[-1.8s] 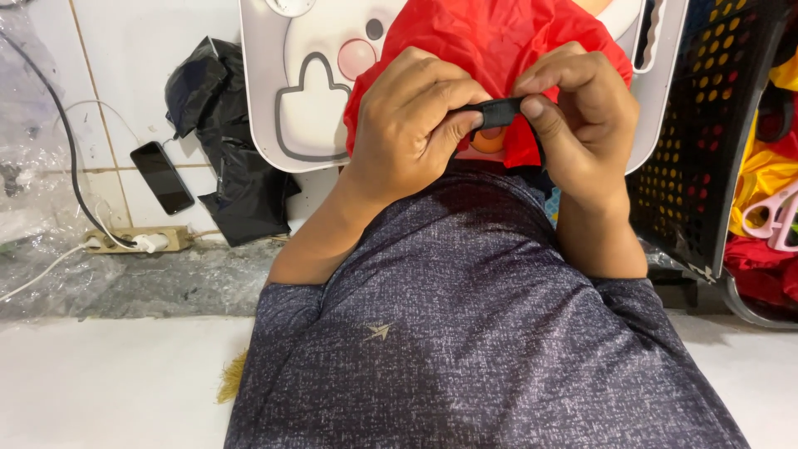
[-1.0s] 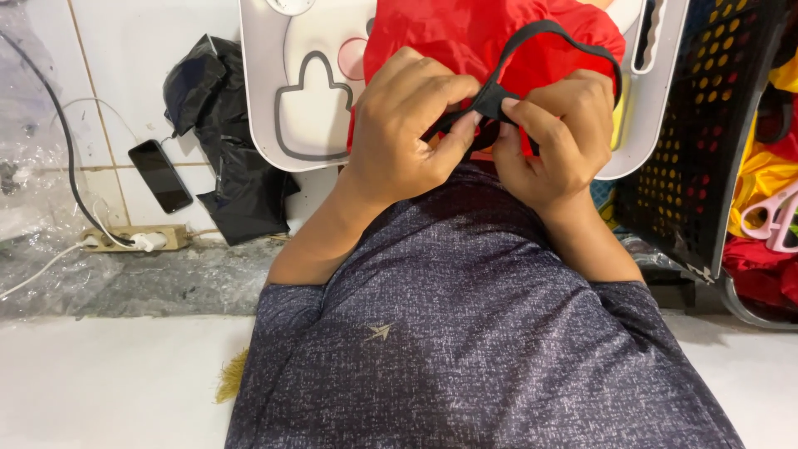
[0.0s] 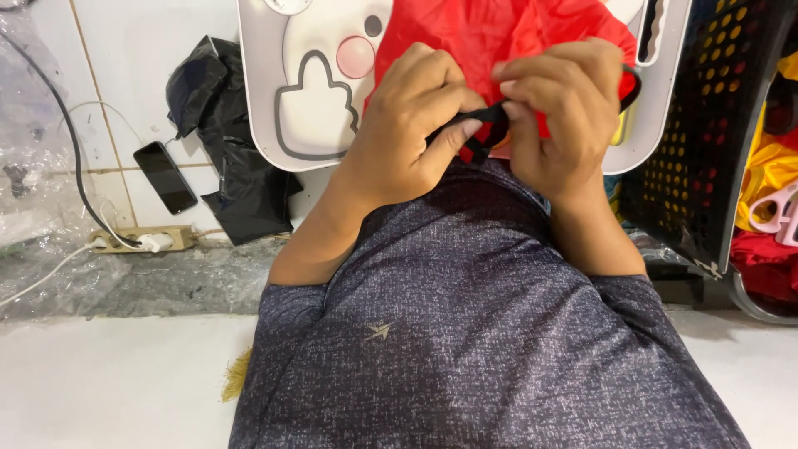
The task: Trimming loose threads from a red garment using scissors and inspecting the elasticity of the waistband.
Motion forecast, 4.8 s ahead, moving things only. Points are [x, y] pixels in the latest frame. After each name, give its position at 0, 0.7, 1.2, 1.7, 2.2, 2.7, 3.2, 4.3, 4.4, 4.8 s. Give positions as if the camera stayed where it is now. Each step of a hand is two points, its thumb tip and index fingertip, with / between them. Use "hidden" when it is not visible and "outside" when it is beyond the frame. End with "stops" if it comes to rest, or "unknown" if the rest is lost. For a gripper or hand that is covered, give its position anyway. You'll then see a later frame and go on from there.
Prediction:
red garment with black trim: [496, 50] [488, 64] [501, 51] [491, 54] [487, 54] [494, 51] [490, 51] [471, 30] [478, 33] [468, 35]
left hand: [477, 124]/[476, 122] [455, 107]/[475, 106] [460, 101]/[466, 86] [457, 88]/[451, 107] [443, 88]/[424, 119] [461, 119]/[439, 106] [442, 90]/[455, 84] [456, 90]/[435, 69] [450, 85]/[434, 71] [441, 77]/[438, 64]
right hand: [500, 96]/[503, 93] [516, 82]/[500, 67] [499, 92]/[517, 103] [496, 87]/[522, 100] [538, 83]/[547, 114] [533, 82]/[549, 110] [505, 90]/[527, 103] [486, 87]/[494, 85] [488, 85]/[496, 90] [499, 78]/[526, 84]

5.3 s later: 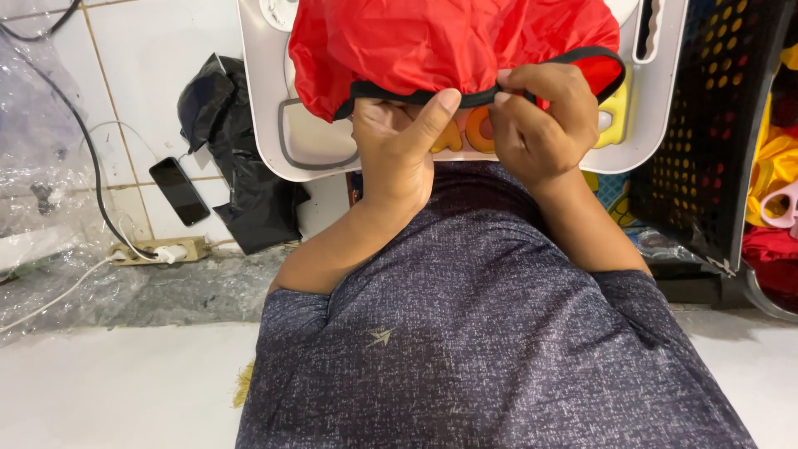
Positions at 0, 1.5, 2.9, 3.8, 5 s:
red garment with black trim: [454, 47] [430, 64] [466, 59] [471, 55] [471, 54]
left hand: [449, 103]/[420, 82] [379, 109]/[387, 129] [359, 100]/[384, 73] [402, 97]/[396, 140] [392, 89]/[381, 67]
right hand: [500, 83]/[506, 100] [507, 78]/[509, 92] [542, 58]/[544, 77] [499, 69]/[499, 77] [544, 65]/[544, 81]

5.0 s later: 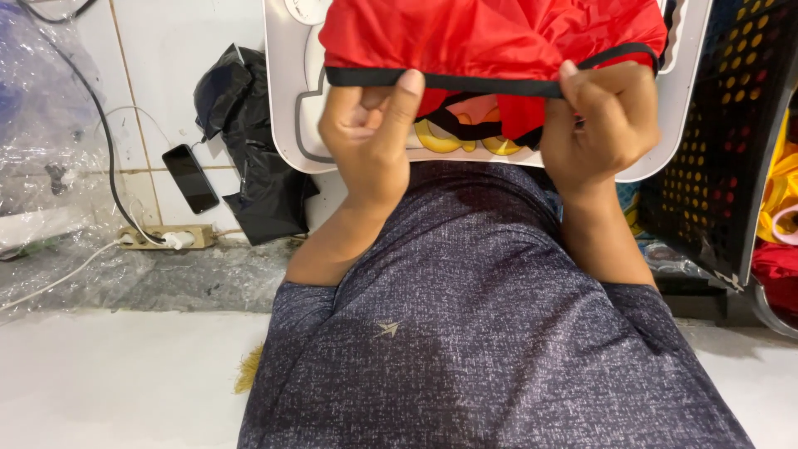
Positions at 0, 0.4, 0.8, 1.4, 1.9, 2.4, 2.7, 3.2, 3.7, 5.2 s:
red garment with black trim: [493, 52] [515, 24] [548, 32] [475, 17] [467, 17] [465, 45] [453, 51] [446, 54] [448, 50] [454, 27]
left hand: [413, 84]/[404, 61] [445, 71]/[429, 44] [504, 92]/[496, 70] [384, 24]/outside [422, 34]/[457, 31] [353, 31]/[373, 30] [370, 44]/[383, 51] [407, 56]/[416, 60] [448, 64]/[424, 23] [470, 56]/[498, 36]
right hand: [564, 67]/[563, 83] [546, 81]/[576, 64] [549, 93]/[569, 73] [639, 60]/[643, 35] [557, 44]/[594, 32] [608, 35]/[607, 53] [577, 58]/[578, 82] [540, 92]/[530, 45] [537, 97]/[550, 68] [565, 79]/[548, 66]

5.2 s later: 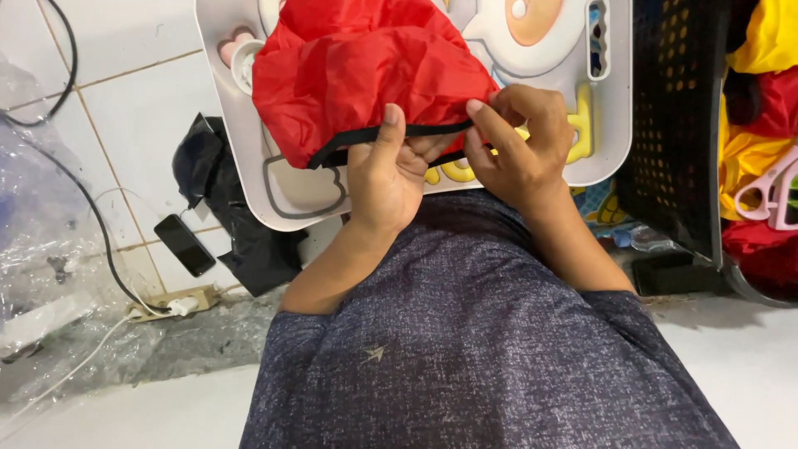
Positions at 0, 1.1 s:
red garment with black trim: [372, 81] [396, 107]
left hand: [388, 104]/[407, 84] [351, 110]/[391, 85]
right hand: [486, 104]/[464, 98] [484, 106]/[481, 110]

